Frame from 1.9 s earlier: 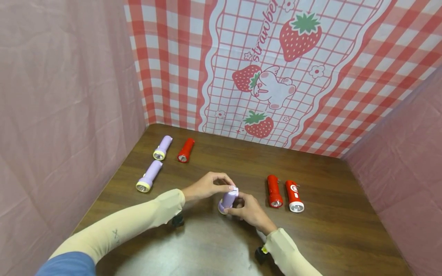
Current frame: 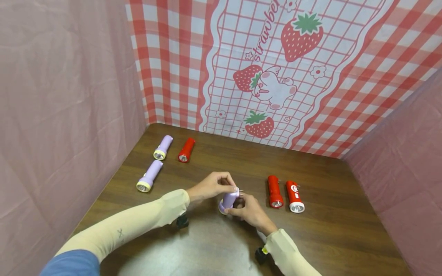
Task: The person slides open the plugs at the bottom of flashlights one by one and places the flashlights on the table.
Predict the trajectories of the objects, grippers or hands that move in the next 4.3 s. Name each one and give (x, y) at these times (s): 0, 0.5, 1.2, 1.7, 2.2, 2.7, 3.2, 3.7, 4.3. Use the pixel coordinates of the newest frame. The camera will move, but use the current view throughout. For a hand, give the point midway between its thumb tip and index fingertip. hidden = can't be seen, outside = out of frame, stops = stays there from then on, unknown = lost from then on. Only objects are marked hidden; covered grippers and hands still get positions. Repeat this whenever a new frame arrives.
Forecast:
purple flashlight: (229, 200) (229, 200) (228, 199) (231, 193) (239, 189) (244, 187) (247, 186) (250, 186) (252, 187)
left hand: (240, 188) (238, 190) (236, 187) (239, 176) (246, 171) (252, 170) (255, 169) (256, 170) (257, 173)
right hand: (231, 205) (230, 204) (230, 207) (235, 204) (242, 201) (247, 199) (251, 198) (255, 197) (257, 197)

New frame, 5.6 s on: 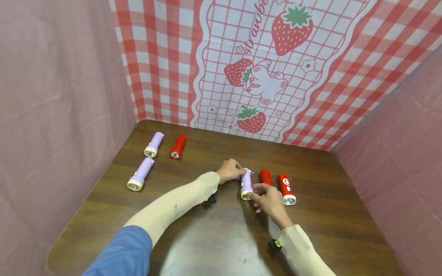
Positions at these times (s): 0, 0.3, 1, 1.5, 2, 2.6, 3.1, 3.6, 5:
left hand: (248, 171) (245, 171) (231, 183) (225, 191) (220, 187) (205, 168) (193, 150) (186, 138) (181, 135)
right hand: (253, 190) (256, 185) (239, 192) (231, 198) (227, 197) (216, 189) (203, 179) (195, 174) (184, 155)

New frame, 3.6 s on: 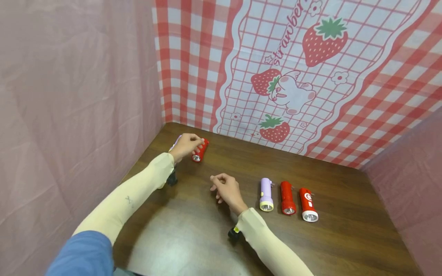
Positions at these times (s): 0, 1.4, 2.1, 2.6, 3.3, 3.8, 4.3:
right hand: (215, 178) (205, 158) (202, 154) (202, 155) (201, 156) (202, 156) (207, 160)

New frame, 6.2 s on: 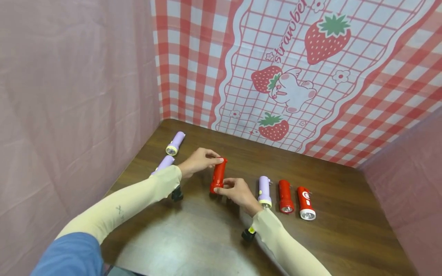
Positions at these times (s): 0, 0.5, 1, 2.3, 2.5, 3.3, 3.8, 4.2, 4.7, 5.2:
red flashlight: (218, 176) (222, 184) (224, 189) (225, 197) stops
left hand: (226, 160) (230, 167) (232, 172) (234, 187) (233, 188) (231, 190) (232, 187) stops
right hand: (221, 186) (225, 194) (227, 199) stops

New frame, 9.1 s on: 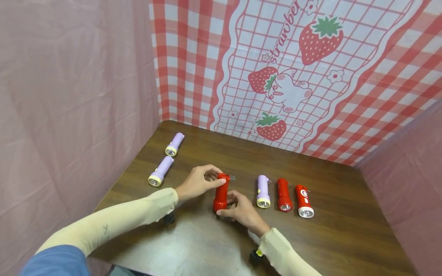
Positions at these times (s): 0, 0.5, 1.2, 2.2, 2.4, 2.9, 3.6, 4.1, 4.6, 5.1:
red flashlight: (222, 194) (224, 190) (232, 186) (242, 184) stops
left hand: (228, 178) (230, 173) (238, 168) (249, 168) (250, 168) (250, 170) (249, 173) (248, 174) (239, 173) (235, 183)
right hand: (225, 204) (228, 201) (236, 197) (245, 194) (246, 194) (247, 193) (249, 193) (250, 192) (250, 192) (241, 196)

